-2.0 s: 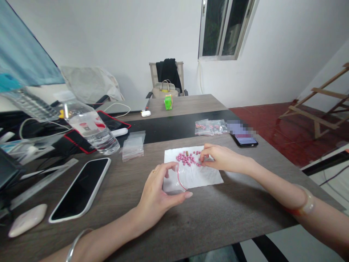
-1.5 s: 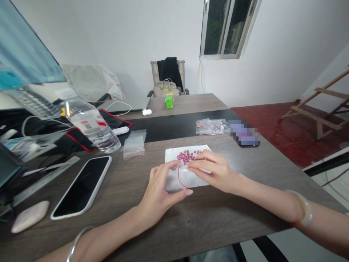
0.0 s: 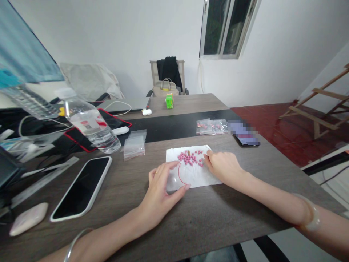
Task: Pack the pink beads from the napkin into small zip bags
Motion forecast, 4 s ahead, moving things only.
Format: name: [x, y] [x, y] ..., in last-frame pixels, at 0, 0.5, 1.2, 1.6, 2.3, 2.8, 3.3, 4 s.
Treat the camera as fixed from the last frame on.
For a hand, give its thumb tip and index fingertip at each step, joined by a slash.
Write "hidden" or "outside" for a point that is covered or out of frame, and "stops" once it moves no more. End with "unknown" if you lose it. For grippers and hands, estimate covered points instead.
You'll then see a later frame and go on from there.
small clear zip bag with red seal: [174, 178] [178, 180] [174, 174] [175, 178] [163, 174] [163, 174] [180, 183] [173, 176]
left hand: [184, 184]/[181, 167] [188, 189]/[184, 168] [181, 178]/[176, 162] [183, 183]/[181, 166] [172, 173]/[168, 158] [169, 175]/[168, 158] [191, 191]/[188, 169] [181, 178]/[175, 157]
right hand: [206, 156]/[210, 158] [196, 174]/[185, 171] [199, 164]/[204, 168] [194, 169]/[195, 170] [196, 165]/[199, 163] [196, 161]/[196, 161] [194, 182]/[188, 180] [199, 162]/[199, 159]

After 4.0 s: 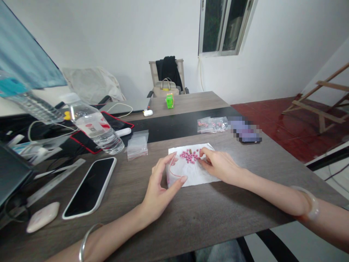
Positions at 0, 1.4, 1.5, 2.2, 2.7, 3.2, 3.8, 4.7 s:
small clear zip bag with red seal: [175, 174] [170, 173] [166, 171] [162, 181] [162, 182] [166, 184] [183, 179] [183, 185]
left hand: [183, 176]/[177, 156] [168, 159]/[180, 158] [164, 155]/[177, 157] [156, 183]/[175, 160] [155, 181]/[178, 162] [162, 164]/[182, 169] [182, 170]/[188, 169] [181, 167]/[183, 173]
right hand: [201, 160]/[200, 157] [201, 154]/[196, 152] [201, 151]/[197, 149] [190, 154]/[191, 154] [174, 153]/[176, 152] [178, 172]/[179, 174] [184, 167]/[185, 158] [188, 171]/[192, 173]

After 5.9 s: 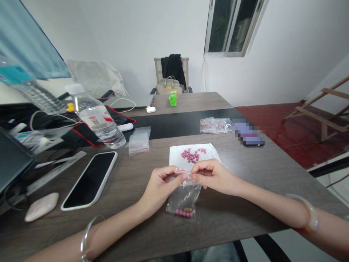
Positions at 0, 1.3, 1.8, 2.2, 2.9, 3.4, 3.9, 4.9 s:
small clear zip bag with red seal: [183, 195] [186, 195] [187, 193] [191, 189] [200, 102] [205, 124] [204, 126] hidden
left hand: [190, 176]/[191, 179] [186, 173]/[183, 181] [186, 171]/[182, 181] [187, 169]/[183, 178] [195, 115]/[197, 112] [186, 136]/[199, 132] [158, 133]/[158, 131] [145, 142]/[139, 149]
right hand: [188, 180]/[193, 184] [187, 177]/[193, 184] [188, 176]/[189, 181] [192, 175]/[190, 177] [204, 113]/[203, 112] [209, 133]/[203, 134] [210, 133]/[204, 136] [197, 164]/[188, 167]

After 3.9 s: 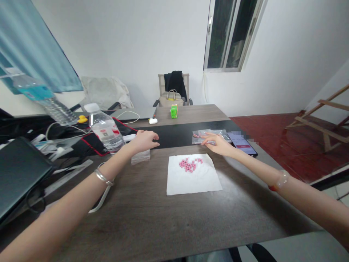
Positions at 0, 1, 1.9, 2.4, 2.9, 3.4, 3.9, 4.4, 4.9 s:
small clear zip bag with red seal: hidden [143, 157] [174, 191] [180, 186] [179, 186] [178, 185] [176, 184] stops
left hand: [159, 144]/[159, 142] [147, 152]/[141, 158] [180, 178]/[181, 188] [188, 195]/[190, 172] [190, 202]/[187, 169] [188, 201]/[184, 172] [185, 192]/[180, 173] [185, 194]/[180, 169] [187, 195]/[181, 171]
right hand: [207, 144]/[201, 147] [192, 173]/[185, 175] [182, 182]/[180, 186] [183, 186]/[183, 186] [184, 193]/[181, 188] [181, 187]/[182, 187] [184, 176]/[181, 176] [193, 172]/[194, 171] [189, 169]/[189, 171]

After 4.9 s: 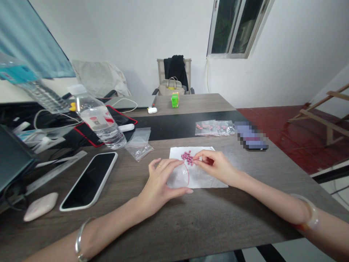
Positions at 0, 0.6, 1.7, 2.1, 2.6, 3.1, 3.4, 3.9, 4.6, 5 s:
left hand: [190, 191]/[184, 164] [186, 182]/[181, 160] [192, 193]/[186, 166] [190, 185]/[182, 163] [192, 192]/[185, 164] [187, 182]/[182, 162] [188, 184]/[181, 161] [193, 197]/[186, 166] [190, 189]/[185, 164] [189, 187]/[183, 162]
right hand: [193, 163]/[193, 165] [195, 166]/[196, 163] [194, 175]/[188, 176] [194, 167]/[192, 166] [193, 170]/[190, 169] [197, 162]/[196, 161] [199, 160]/[200, 162] [191, 178]/[189, 177] [201, 156]/[199, 158] [207, 156]/[204, 155]

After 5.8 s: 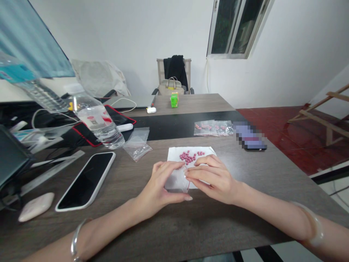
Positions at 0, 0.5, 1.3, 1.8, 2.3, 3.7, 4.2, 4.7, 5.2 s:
small clear zip bag with red seal: [177, 180] [178, 181] [169, 185] [178, 192] [174, 188] [173, 191] [179, 182] stops
left hand: [190, 198]/[186, 166] [188, 202]/[185, 167] [175, 184]/[184, 167] [189, 222]/[189, 175] [187, 208]/[183, 166] [176, 161]/[191, 183] [178, 163]/[194, 176] [180, 171]/[186, 183] [174, 167]/[176, 177]
right hand: [192, 180]/[186, 179] [203, 155]/[198, 152] [199, 165]/[196, 165] [198, 173]/[190, 171] [202, 158]/[198, 158] [190, 180]/[184, 177] [192, 170]/[190, 169] [189, 172]/[196, 176] [192, 173]/[198, 178]

